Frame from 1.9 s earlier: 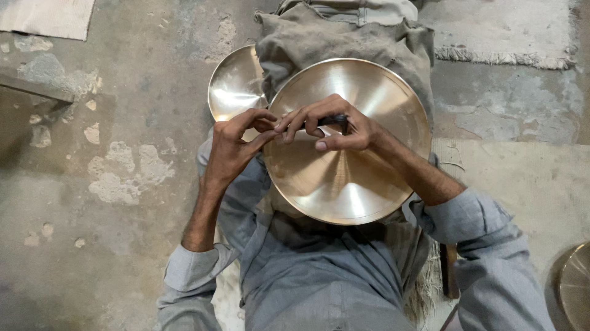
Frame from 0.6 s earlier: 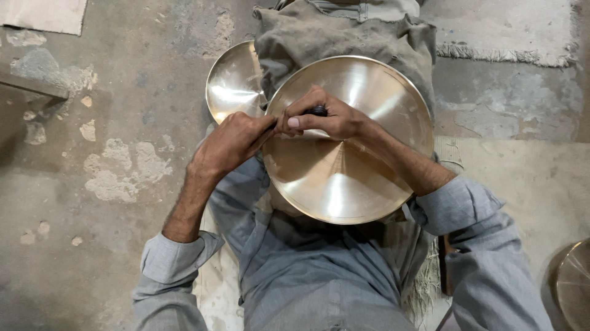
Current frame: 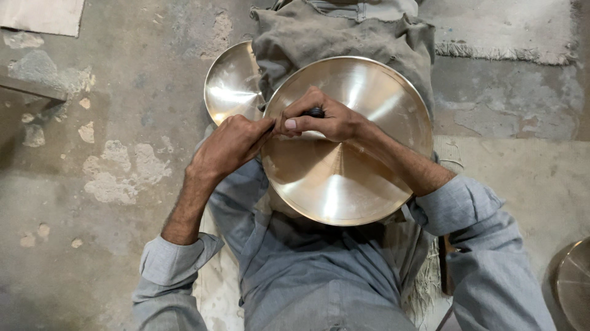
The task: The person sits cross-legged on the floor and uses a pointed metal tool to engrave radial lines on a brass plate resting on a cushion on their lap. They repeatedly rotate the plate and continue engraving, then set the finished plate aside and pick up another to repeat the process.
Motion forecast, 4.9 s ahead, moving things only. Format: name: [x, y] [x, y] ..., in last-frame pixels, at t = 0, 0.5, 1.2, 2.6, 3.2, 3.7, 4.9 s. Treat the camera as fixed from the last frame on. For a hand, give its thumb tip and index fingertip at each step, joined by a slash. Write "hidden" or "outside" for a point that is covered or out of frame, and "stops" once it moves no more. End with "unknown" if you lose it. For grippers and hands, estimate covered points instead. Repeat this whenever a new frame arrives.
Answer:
dark metal divider compass: [313, 112] [312, 112] [322, 111] [344, 166] [359, 110] [357, 110] [353, 121]
left hand: [272, 135]/[266, 130] [272, 135]/[267, 132] [270, 130]/[270, 108] [301, 123]/[309, 109] [345, 137]/[352, 127] [347, 134]/[350, 122] [343, 139]/[342, 130]
right hand: [283, 125]/[276, 136] [281, 126]/[276, 136] [300, 121]/[292, 132] [343, 161]/[375, 159] [370, 112]/[352, 110] [363, 107]/[353, 107] [356, 121]/[352, 122]

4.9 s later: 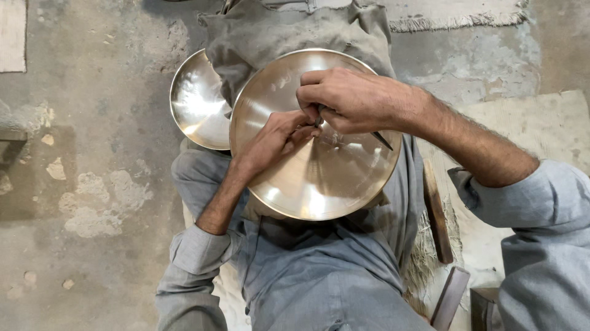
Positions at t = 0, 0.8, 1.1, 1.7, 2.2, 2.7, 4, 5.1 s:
round brass plate: [316, 134] [316, 134] [316, 134] [316, 134] [316, 134] [319, 133] [337, 134] [339, 134]
dark metal divider compass: [324, 112] [324, 111] [323, 111] [352, 125] [305, 151] [266, 136] [309, 169] [285, 169]
left hand: [318, 132]/[316, 123] [320, 133]/[325, 116] [320, 134]/[326, 117] [317, 134]/[318, 125] [318, 136]/[323, 127] [229, 115]/[240, 103] [262, 108]/[261, 114] [263, 152]/[260, 169]
right hand: [327, 112]/[323, 114] [330, 109]/[324, 109] [322, 114]/[320, 111] [295, 122]/[296, 107] [315, 177]/[294, 151] [256, 141]/[256, 139] [307, 180]/[301, 179] [299, 178]/[293, 170]

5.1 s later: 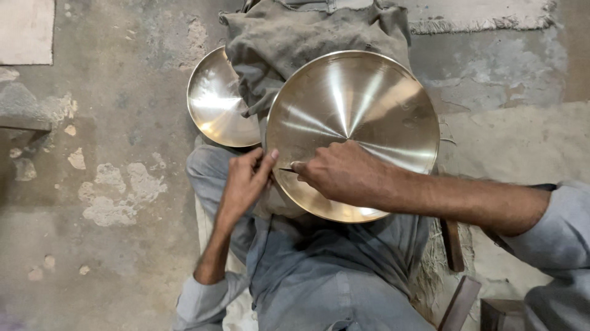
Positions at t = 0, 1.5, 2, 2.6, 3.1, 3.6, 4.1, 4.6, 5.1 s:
dark metal divider compass: [297, 168] [298, 171] [302, 177] [315, 182] [311, 184] [302, 177] [300, 176] [314, 186] [312, 188]
left hand: [275, 151]/[272, 167] [276, 148]/[276, 166] [269, 124]/[265, 140] [272, 111]/[270, 121] [277, 109]/[272, 123] [271, 137]/[267, 151] [276, 150]/[273, 163] [273, 110]/[267, 122] [276, 113]/[273, 121]
right hand: [311, 178]/[304, 170] [322, 180]/[298, 169] [318, 182]/[308, 179] [324, 184]/[302, 182] [329, 183]/[305, 180] [325, 175]/[289, 173] [320, 178]/[305, 177] [331, 184]/[305, 185] [334, 183]/[311, 185]

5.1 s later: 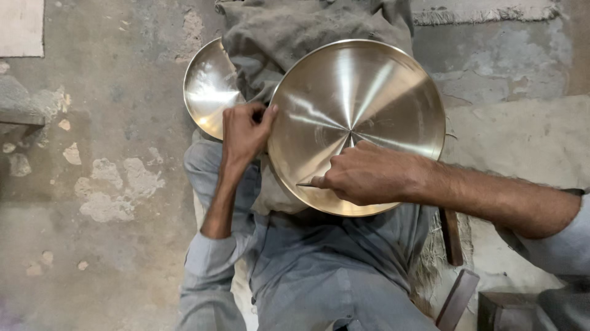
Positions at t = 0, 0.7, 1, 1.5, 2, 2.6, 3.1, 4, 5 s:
left hand: [275, 107]/[272, 115] [278, 95]/[271, 104] [273, 149]/[269, 163] [279, 93]/[269, 108] [276, 97]/[270, 108] [273, 130]/[267, 145] [278, 155]/[270, 172] [271, 127]/[266, 136] [276, 92]/[273, 100]
right hand: [334, 178]/[311, 180] [333, 177]/[301, 178] [329, 171]/[294, 174] [334, 178]/[303, 179] [333, 180]/[307, 180] [342, 184]/[314, 188] [339, 184]/[318, 184] [336, 177]/[317, 179] [336, 181]/[316, 184]

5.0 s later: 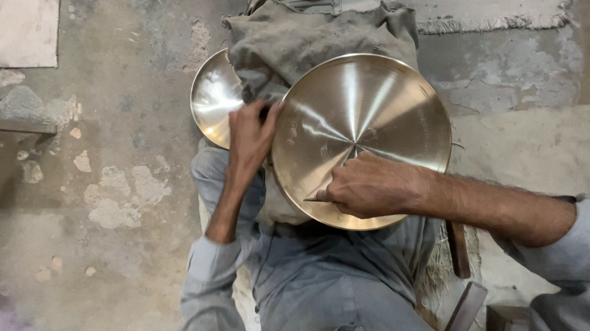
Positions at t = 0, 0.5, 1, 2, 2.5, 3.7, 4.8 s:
dark metal divider compass: [318, 198] [323, 202] [317, 198] [308, 186] [321, 200] [308, 101] [313, 102]
left hand: [281, 102]/[278, 110] [288, 101]/[281, 110] [286, 164]/[278, 175] [283, 160]/[280, 175] [293, 95]/[289, 100] [280, 120]/[282, 125] [284, 112]/[284, 112]
right hand: [341, 191]/[321, 193] [347, 194]/[326, 199] [340, 191]/[317, 191] [331, 189]/[317, 184] [340, 195]/[326, 195] [310, 95]/[305, 97] [323, 105]/[300, 103]

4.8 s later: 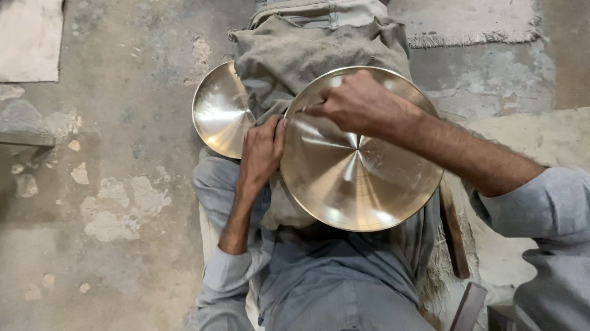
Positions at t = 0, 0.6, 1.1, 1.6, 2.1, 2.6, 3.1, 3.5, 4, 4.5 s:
round brass plate: [361, 148] [363, 152] [362, 154] [360, 153] [359, 153] [357, 152] [358, 153] [357, 151] [308, 151] [147, 125]
dark metal divider compass: [312, 110] [346, 113] [335, 119] [337, 114] [341, 109] [355, 113] [363, 112] [355, 105] [488, 90] [495, 111]
left hand: [284, 120]/[284, 121] [291, 119]/[286, 126] [287, 123]/[283, 125] [284, 129]/[280, 128] [280, 147]/[277, 150] [286, 172]/[283, 179] [290, 176]/[287, 180] [285, 123]/[283, 133] [225, 141]/[235, 140] [99, 164]/[110, 162]
right hand: [322, 113]/[300, 111] [342, 88]/[314, 93] [323, 114]/[301, 109] [324, 101]/[305, 98] [331, 88]/[316, 90] [350, 82]/[337, 80] [351, 78]/[340, 77] [354, 90]/[337, 76] [482, 75]/[483, 48] [498, 103]/[502, 83]

